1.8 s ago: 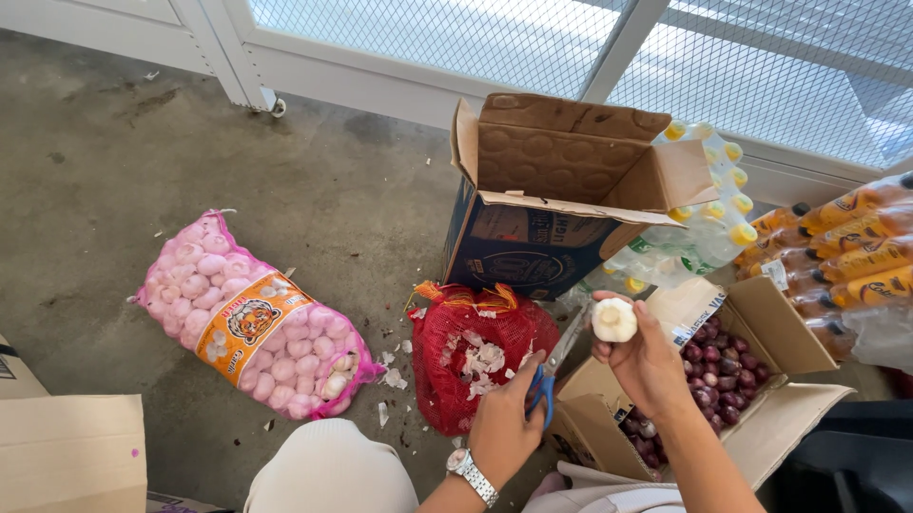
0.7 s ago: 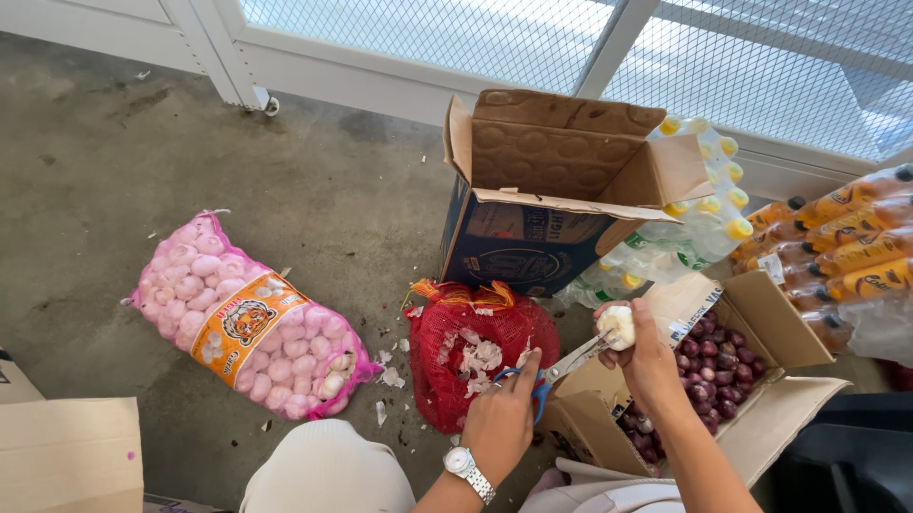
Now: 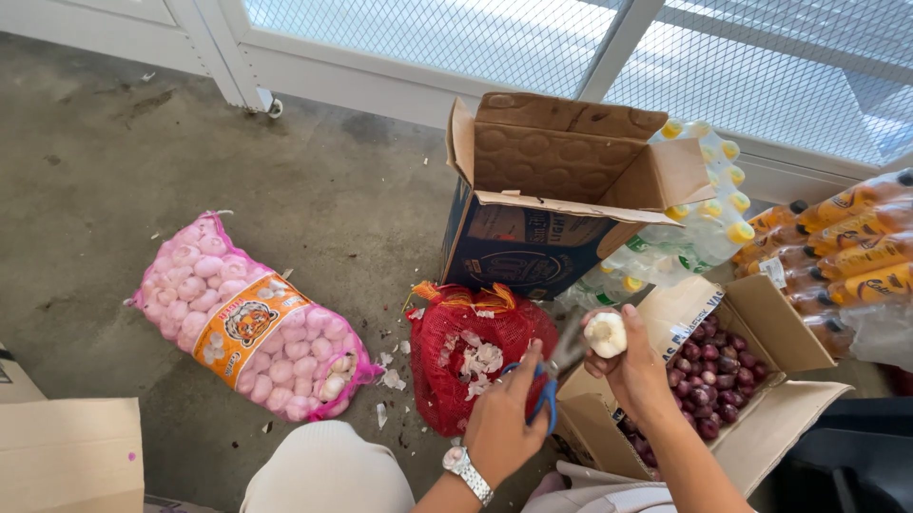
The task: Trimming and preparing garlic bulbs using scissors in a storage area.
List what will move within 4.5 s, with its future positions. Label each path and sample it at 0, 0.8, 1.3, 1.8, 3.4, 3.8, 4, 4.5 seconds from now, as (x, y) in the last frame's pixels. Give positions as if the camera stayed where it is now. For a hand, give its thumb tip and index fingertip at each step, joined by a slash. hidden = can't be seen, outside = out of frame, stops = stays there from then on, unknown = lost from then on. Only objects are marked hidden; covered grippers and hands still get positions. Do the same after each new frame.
blue-handled scissors: (552, 366) (552, 368) (555, 372) (562, 378) hidden hidden hidden (464, 257)
left hand: (542, 401)/(530, 339) (538, 402)/(531, 344) (541, 410)/(539, 353) (538, 412)/(545, 360) unknown
right hand: (630, 306)/(588, 325) (637, 310)/(597, 288) (634, 314)/(608, 300) (626, 313)/(599, 300) (394, 385)/(380, 371) (327, 352)/(321, 344) (344, 353)/(350, 349) (471, 308)/(453, 317)

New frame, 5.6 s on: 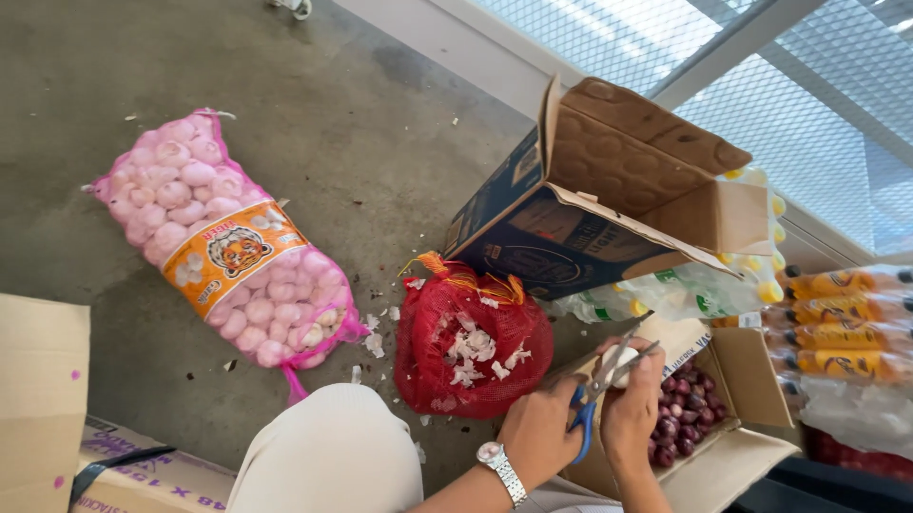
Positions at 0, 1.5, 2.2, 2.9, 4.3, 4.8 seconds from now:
blue-handled scissors: (596, 386) (577, 391) (568, 384) (572, 380) (568, 386) (552, 375)
left hand: (578, 422)/(574, 378) (570, 410)/(557, 399) (559, 416)/(537, 342) (553, 402)/(556, 348) (543, 407)/(554, 343) (519, 381)/(536, 339)
right hand: (645, 357)/(621, 346) (637, 354)/(611, 349) (635, 339)/(614, 331) (641, 341)/(600, 341) (661, 341)/(616, 353) (669, 341)/(623, 352)

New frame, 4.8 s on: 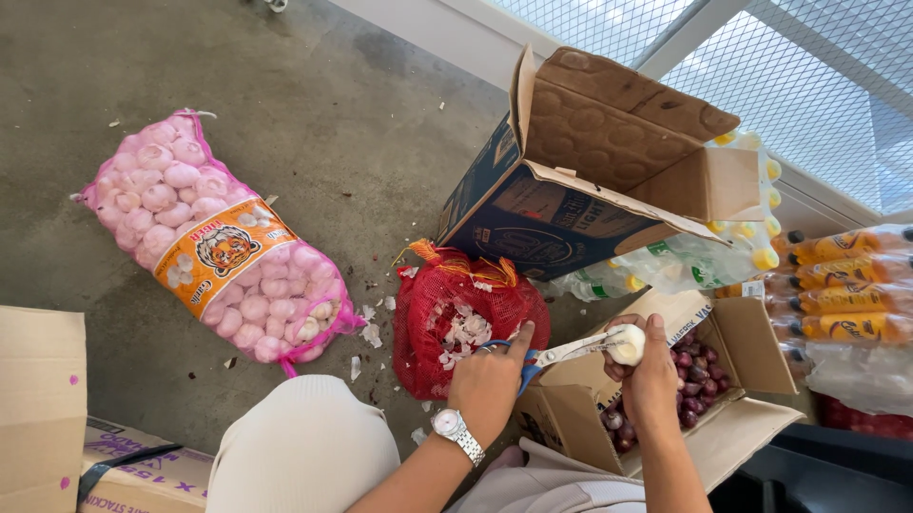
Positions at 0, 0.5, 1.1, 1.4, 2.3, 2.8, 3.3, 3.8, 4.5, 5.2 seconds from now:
blue-handled scissors: (544, 358) (542, 345) (564, 353) (560, 352) (588, 354) (571, 331) (573, 303) (575, 281) (593, 354) (587, 369)
white garlic bulb: (625, 343) (623, 350) (564, 370) hidden hidden hidden hidden hidden hidden hidden
white garlic bulb: hidden hidden hidden hidden hidden hidden hidden (498, 292) (624, 313) (523, 337)
left hand: (511, 365)/(525, 322) (526, 368)/(530, 330) (550, 365)/(547, 343) (549, 365)/(543, 343) (584, 400)/(574, 365) (561, 386)/(555, 347) unknown
right hand: (660, 316)/(614, 330) (659, 319)/(612, 335) (579, 338)/(556, 352) (566, 351)/(558, 347) unknown

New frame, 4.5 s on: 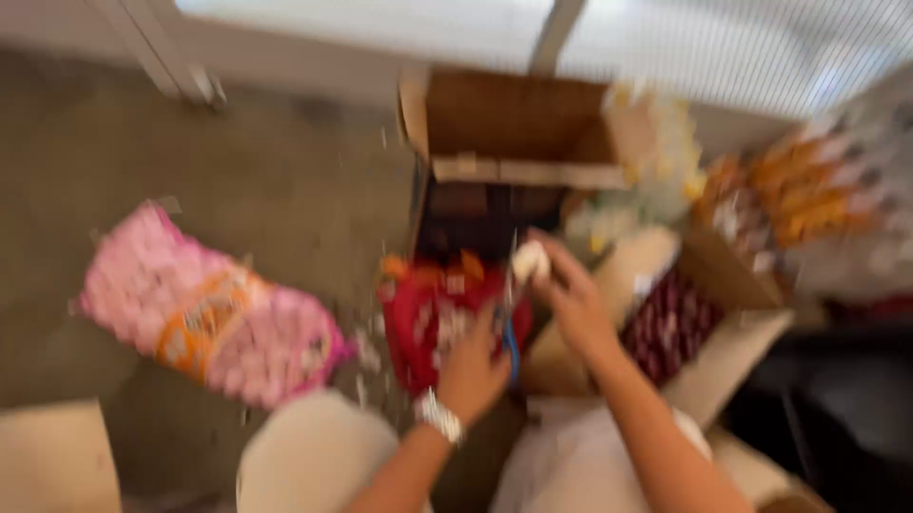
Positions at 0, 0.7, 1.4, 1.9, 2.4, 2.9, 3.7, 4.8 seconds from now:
blue-handled scissors: (509, 306) (509, 321) (509, 327) (461, 293) (500, 321) (488, 330) (488, 329) (505, 345)
white garlic bulb: (529, 262) (445, 308) hidden hidden (537, 280) (580, 291) (569, 306) (575, 313)
left hand: (508, 350)/(495, 297) (506, 355)/(500, 317) (525, 365)/(523, 334) (488, 321)/(475, 288) (501, 349)/(487, 301) (472, 333)/(477, 300) (470, 336)/(476, 310) (506, 374)/(497, 326)
right hand: (537, 276)/(536, 240) (552, 262)/(548, 250) (426, 326)/(425, 321) (454, 314)/(450, 295) (560, 278)/(542, 253) (593, 282)/(577, 270) (575, 280)/(553, 277) (582, 297)/(558, 296)

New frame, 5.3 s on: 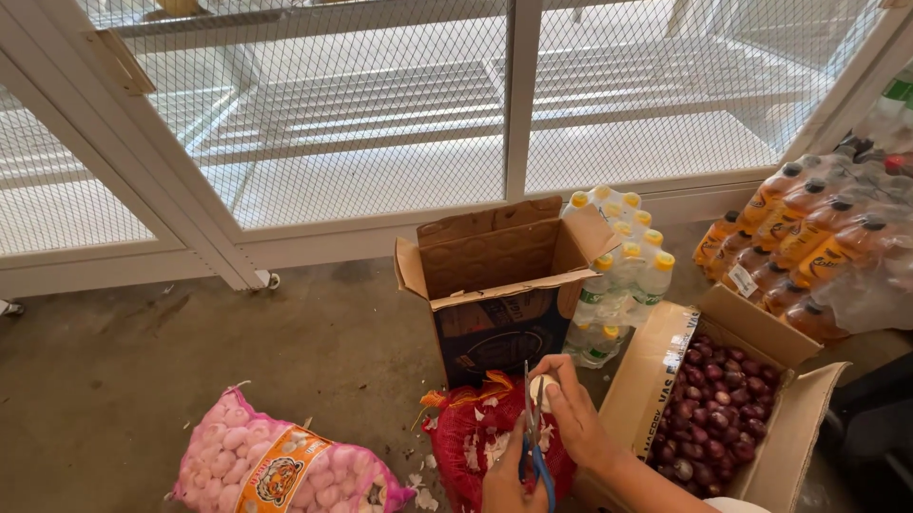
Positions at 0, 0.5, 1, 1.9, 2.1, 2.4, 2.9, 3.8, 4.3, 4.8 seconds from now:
blue-handled scissors: (532, 432) (525, 437) (525, 435) (509, 429) (488, 420) (461, 418) (498, 424) (498, 420) (513, 416) (512, 418)
white garlic bulb: (542, 392) (539, 397) (539, 403) (539, 393) (528, 403) (511, 405) (526, 379) (533, 365) (533, 363) (536, 358)
left hand: (538, 463)/(519, 411) (536, 455)/(535, 445) (533, 463)/(526, 430) (528, 449)/(519, 414) (520, 433)/(500, 403) (502, 424)/(478, 398) (518, 445)/(489, 402) (521, 442)/(502, 410) (520, 454)/(500, 405) (510, 456)/(494, 403)
right hand: (552, 379)/(541, 372) (540, 374)/(539, 376) (540, 378)/(539, 378) (536, 374)/(532, 379) (534, 374)/(519, 386) (521, 393)/(504, 396) (536, 366)/(511, 367) (546, 356)/(525, 345) (544, 362)/(531, 341) (543, 366)/(534, 339)

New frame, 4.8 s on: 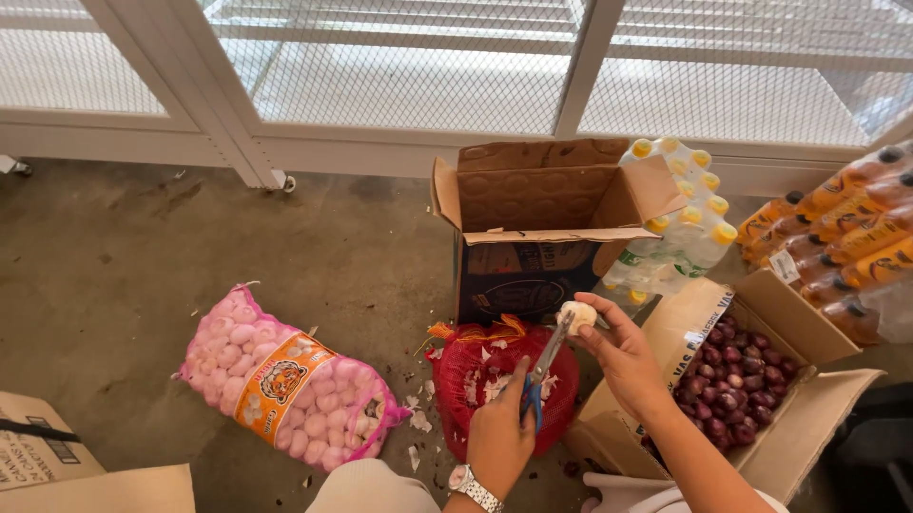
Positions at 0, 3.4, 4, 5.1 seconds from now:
blue-handled scissors: (538, 373) (514, 354) (484, 351) (481, 357)
white garlic bulb: (576, 318) hidden (533, 354) (532, 361)
left hand: (530, 410)/(521, 356) (538, 366)/(541, 363) (523, 361)/(512, 347) (527, 368)/(509, 351)
right hand: (583, 327)/(577, 297) (562, 344)/(552, 357) (545, 361)/(539, 338) (564, 350)/(555, 335)

